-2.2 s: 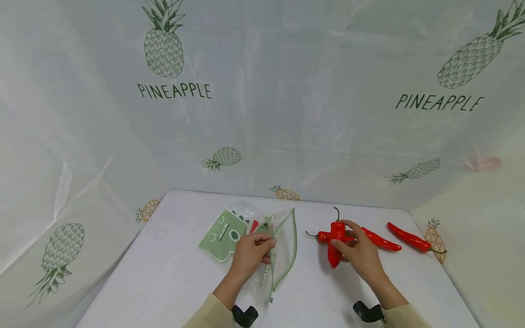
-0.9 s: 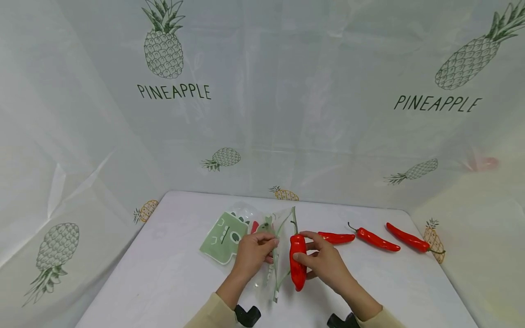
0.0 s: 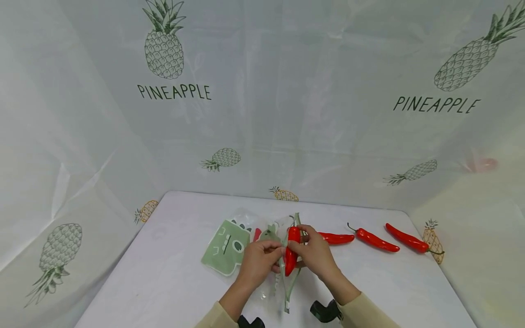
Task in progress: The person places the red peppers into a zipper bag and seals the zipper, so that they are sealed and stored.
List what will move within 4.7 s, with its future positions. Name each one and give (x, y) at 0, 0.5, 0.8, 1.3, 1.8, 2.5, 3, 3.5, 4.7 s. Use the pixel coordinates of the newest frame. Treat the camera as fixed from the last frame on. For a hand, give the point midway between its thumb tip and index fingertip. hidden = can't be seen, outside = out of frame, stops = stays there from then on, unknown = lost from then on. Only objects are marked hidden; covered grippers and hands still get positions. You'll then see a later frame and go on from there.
red pepper: (292, 250) (283, 256) (267, 264) stops
red pepper: (376, 241) (376, 241) (376, 241) (376, 241) (376, 241) (376, 241) (376, 241) (375, 240) (366, 254)
left hand: (288, 251) (283, 246) (281, 245) (281, 244) (280, 244) (279, 245) stops
right hand: (294, 239) (286, 244) (286, 244) (290, 240) (298, 236) (342, 228) (365, 230) (371, 233) (371, 244)

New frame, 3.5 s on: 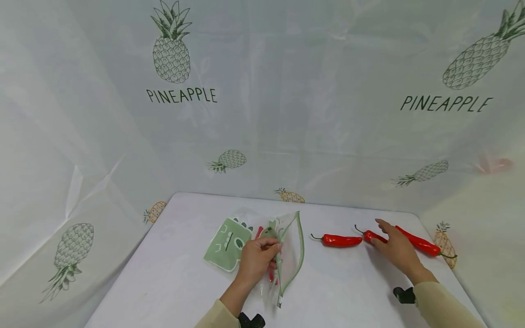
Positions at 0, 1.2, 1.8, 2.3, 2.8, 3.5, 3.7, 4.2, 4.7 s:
red pepper: (382, 242) (373, 257) (374, 254) (370, 248) (362, 247) (354, 246) (349, 245) (335, 245) (324, 249)
right hand: (379, 235) (379, 247) (380, 245) (378, 239) (371, 238) (362, 237) (357, 237) (342, 237) (329, 238)

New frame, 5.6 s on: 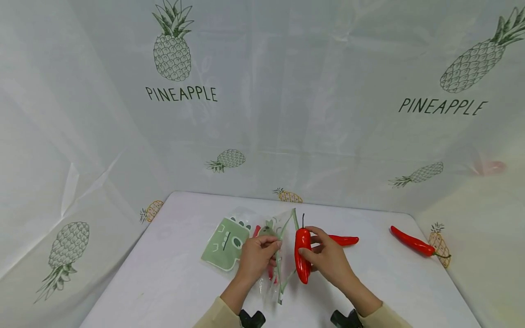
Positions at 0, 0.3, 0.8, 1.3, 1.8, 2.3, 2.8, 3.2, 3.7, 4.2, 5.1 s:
red pepper: (303, 255) (298, 256) (294, 257) (294, 258) (292, 255) (288, 256) stops
red pepper: (339, 241) (339, 241) (339, 241) (339, 241) (339, 241) (339, 241) (339, 241) (339, 241) (339, 241) (339, 241) (334, 251)
right hand: (304, 244) (298, 245) (295, 246) (294, 248) (294, 246) (293, 244) (299, 238) (308, 234) (323, 228) (336, 227) (339, 240)

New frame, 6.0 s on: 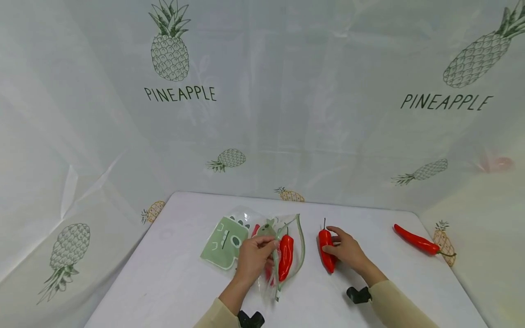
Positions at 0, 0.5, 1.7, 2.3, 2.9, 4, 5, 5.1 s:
red pepper: (326, 251) (327, 248) (320, 250) (311, 256) (301, 259) (289, 251) stops
right hand: (328, 242) (329, 239) (322, 239) (310, 244) (299, 247) (287, 234) stops

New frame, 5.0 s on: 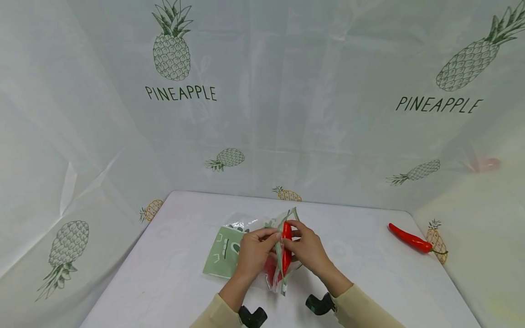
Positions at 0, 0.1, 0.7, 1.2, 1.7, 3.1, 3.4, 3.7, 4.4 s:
right hand: (284, 234) (283, 235) (280, 240) (282, 238) (288, 234) (331, 226) (345, 224) (357, 224) (385, 228)

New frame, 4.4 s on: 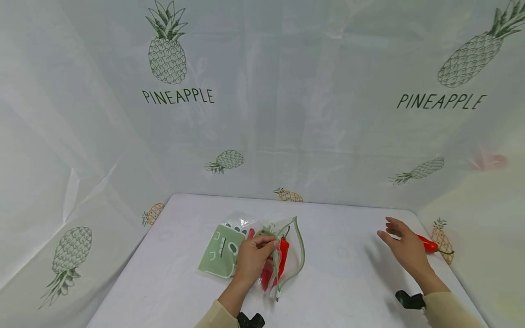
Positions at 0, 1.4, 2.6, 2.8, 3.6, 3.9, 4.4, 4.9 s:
red pepper: (421, 241) (413, 236) (399, 247) (401, 248) (388, 236) (379, 235) (367, 229) (351, 228)
right hand: (388, 228) (416, 231) (410, 247) (409, 249) (399, 233) (390, 232) (376, 226) (358, 226)

